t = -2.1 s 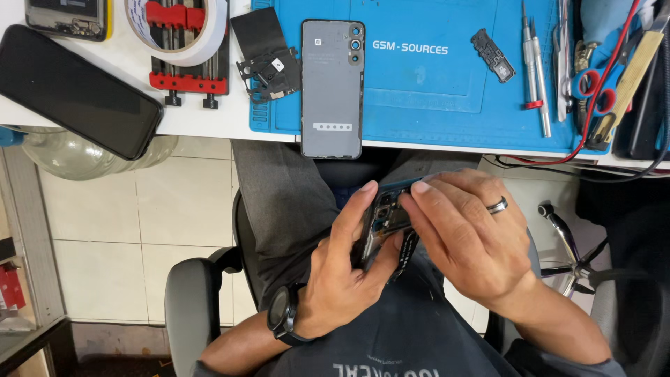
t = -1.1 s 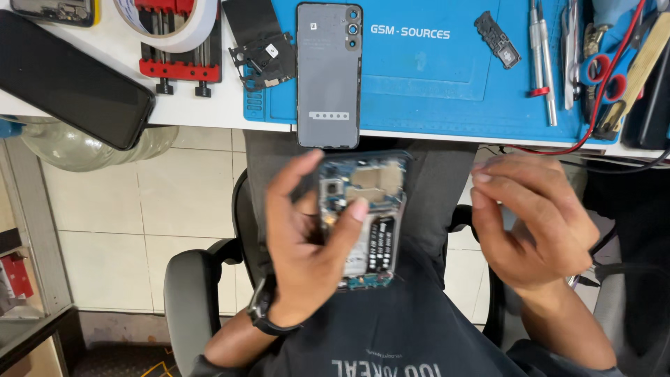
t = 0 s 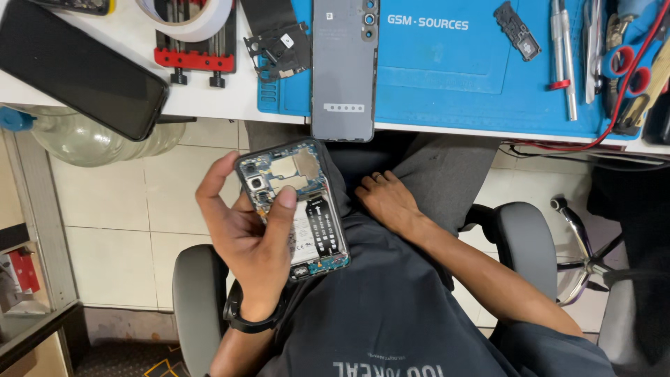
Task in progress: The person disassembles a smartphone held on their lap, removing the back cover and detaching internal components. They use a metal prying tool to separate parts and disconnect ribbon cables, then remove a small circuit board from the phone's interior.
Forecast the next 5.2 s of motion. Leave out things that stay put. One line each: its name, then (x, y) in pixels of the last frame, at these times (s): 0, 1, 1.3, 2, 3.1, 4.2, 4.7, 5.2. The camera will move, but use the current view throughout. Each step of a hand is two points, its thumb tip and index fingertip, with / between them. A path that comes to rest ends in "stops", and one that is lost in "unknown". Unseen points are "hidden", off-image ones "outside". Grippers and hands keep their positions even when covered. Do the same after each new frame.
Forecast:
opened smartphone with exposed circuit board: (293, 212) (387, 250) (388, 253) (393, 256) (396, 255) (394, 267) (390, 264) (401, 265)
tiny camera module with flex connector: hidden hidden hidden hidden (503, 253) hidden hidden (455, 237)
left hand: (288, 198)/(234, 169) (396, 238)/(372, 185) (395, 243)/(368, 186) (403, 245)/(376, 189) (400, 245)/(371, 193) (398, 256)/(368, 200) (393, 253)/(362, 200) (402, 253)/(366, 199)
right hand: (367, 202)/(365, 203) (421, 212)/(413, 208) (412, 210)/(414, 195) (421, 221)/(420, 215) (538, 250)/(518, 261) (516, 306)/(492, 322) (500, 348)/(487, 348) (469, 255)/(475, 248)

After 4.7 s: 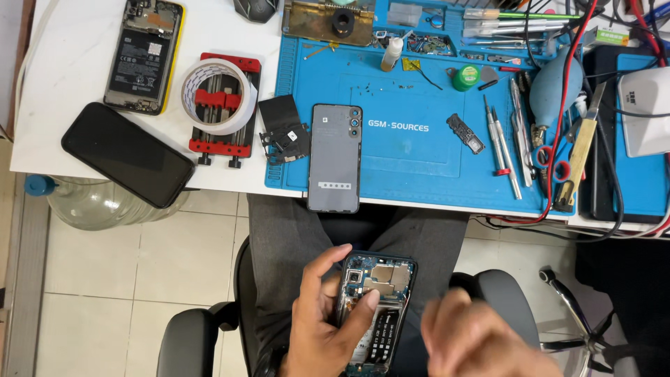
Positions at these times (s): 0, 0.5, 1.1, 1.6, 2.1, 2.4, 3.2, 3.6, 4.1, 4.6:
opened smartphone with exposed circuit board: (374, 312) (382, 310) (386, 308) (391, 310) (391, 307) (392, 309) (394, 304) (393, 305) (391, 309) (379, 329)
left hand: (376, 302)/(349, 254) (383, 300)/(352, 252) (391, 305)/(363, 259) (392, 309)/(365, 261) (390, 308)/(363, 261) (392, 309)/(367, 261) (395, 306)/(374, 257) (395, 306)/(375, 257) (395, 308)/(374, 258) (394, 316)/(383, 270)
right hand: (456, 368)/(446, 368) (434, 296)/(439, 290) (393, 288)/(399, 279) (412, 279)/(408, 249) (408, 278)/(408, 259) (410, 281)/(409, 260) (417, 278)/(412, 258) (416, 279)/(412, 259) (412, 278)/(412, 261) (408, 298)/(403, 280)

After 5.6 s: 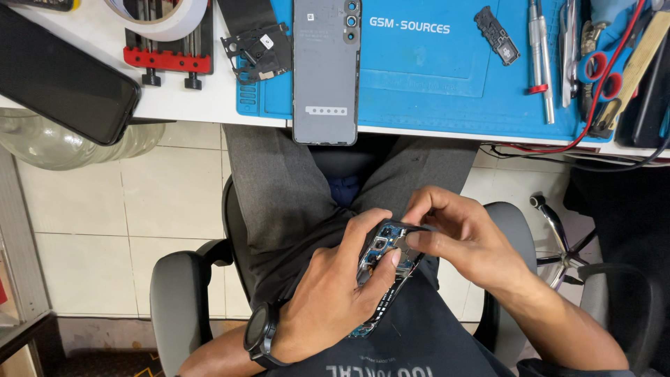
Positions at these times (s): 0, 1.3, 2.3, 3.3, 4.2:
right hand: (409, 243)/(411, 240) (415, 249)/(408, 240) (408, 249)/(407, 238) (414, 250)/(412, 243) (395, 240)/(405, 233)

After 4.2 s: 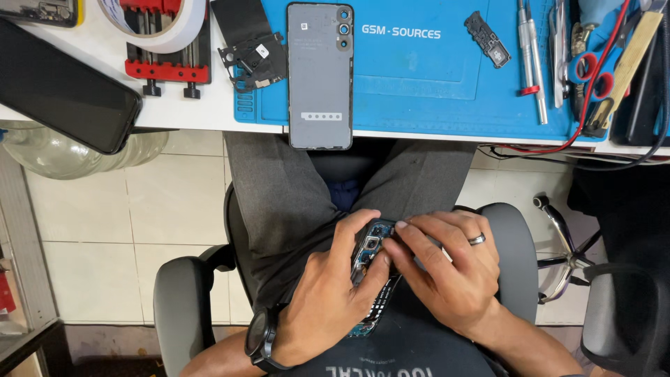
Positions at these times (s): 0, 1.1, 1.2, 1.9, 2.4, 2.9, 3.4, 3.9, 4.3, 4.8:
opened smartphone with exposed circuit board: (377, 276) (409, 206) (406, 201) (407, 208) (410, 210) (406, 209) (413, 229) (417, 279) (420, 290) (409, 308)
tiny camera module with flex connector: hidden hidden hidden hidden hidden hidden hidden (440, 217) (438, 230) (434, 246)
left hand: (385, 263)/(375, 217) (414, 213)/(375, 157) (419, 216)/(373, 155) (415, 237)/(368, 180) (411, 233)/(369, 185) (412, 234)/(366, 186) (418, 253)/(382, 186) (423, 284)/(397, 188) (420, 293)/(401, 197) (410, 308)/(403, 214)
right hand: (392, 241)/(401, 234) (419, 186)/(429, 175) (421, 186)/(431, 177) (411, 195)/(415, 188) (409, 199)/(417, 200) (410, 201)/(417, 195) (429, 213)/(419, 202) (458, 243)/(446, 227) (457, 249)/(444, 235) (448, 262)/(445, 232)

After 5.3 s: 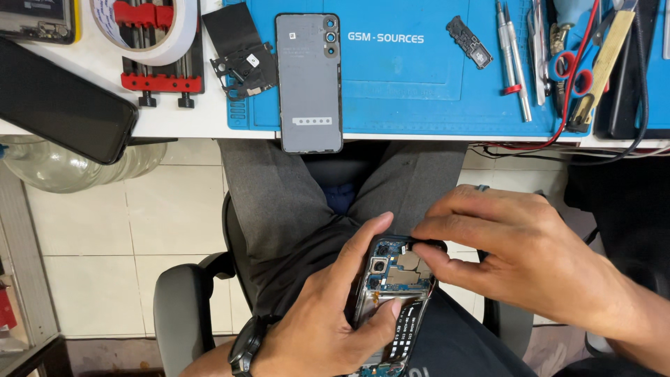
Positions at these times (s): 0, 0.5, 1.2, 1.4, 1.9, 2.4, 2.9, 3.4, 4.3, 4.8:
tiny camera module with flex connector: (415, 245) (417, 247) (420, 243) (419, 244) (422, 246) (421, 245) (419, 244) (413, 243) (413, 244) (508, 207)
left hand: (395, 310)/(387, 219) (401, 311)/(395, 222) (402, 307)/(400, 220) (403, 306)/(400, 219) (403, 307)/(402, 222) (403, 311)/(396, 224) (402, 304)/(392, 222) (400, 306)/(391, 222) (400, 308)/(389, 224) (403, 318)/(392, 235)
right hand: (418, 258)/(416, 241) (425, 250)/(427, 246) (422, 260)/(430, 244) (417, 255)/(433, 246) (430, 256)/(429, 240) (423, 266)/(431, 238) (430, 260)/(426, 231) (420, 256)/(422, 237) (426, 257)/(427, 244) (529, 197)/(514, 205)

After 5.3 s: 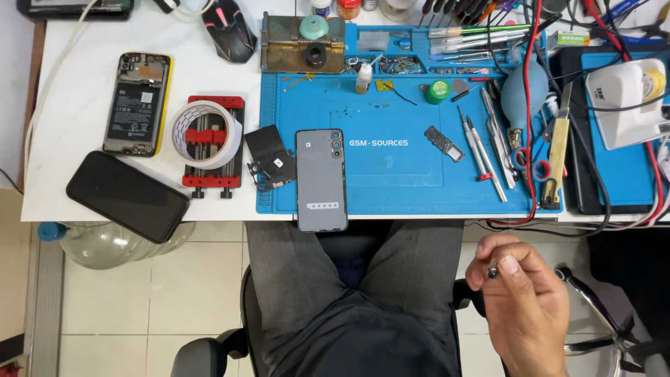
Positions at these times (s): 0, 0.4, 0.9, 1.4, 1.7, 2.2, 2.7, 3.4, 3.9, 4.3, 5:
opened smartphone with exposed circuit board: outside outside (437, 366) (435, 367) (437, 363) (436, 367) (436, 373) (436, 372) (431, 372) (434, 371) (438, 373)
tiny camera module with flex connector: (492, 272) (509, 290) (470, 321) (433, 313) (437, 309) (435, 314) (433, 320) (438, 319) (442, 317) (433, 319) (436, 325)
left hand: (424, 363)/(423, 316) outside/(404, 320) outside/(408, 303) outside/(417, 302) outside/(415, 302) outside/(414, 304) outside/(416, 304) outside/(416, 302) outside/(410, 306) outside/(412, 307) outside/(415, 308)
right hand: (508, 266)/(495, 283) (525, 285)/(516, 295) (482, 338)/(492, 324) (433, 350)/(437, 321) (467, 312)/(459, 282) (443, 328)/(431, 304) (448, 330)/(435, 309) (452, 331)/(442, 316) (451, 331)/(455, 321) (445, 325)/(431, 308) (444, 334)/(431, 315)

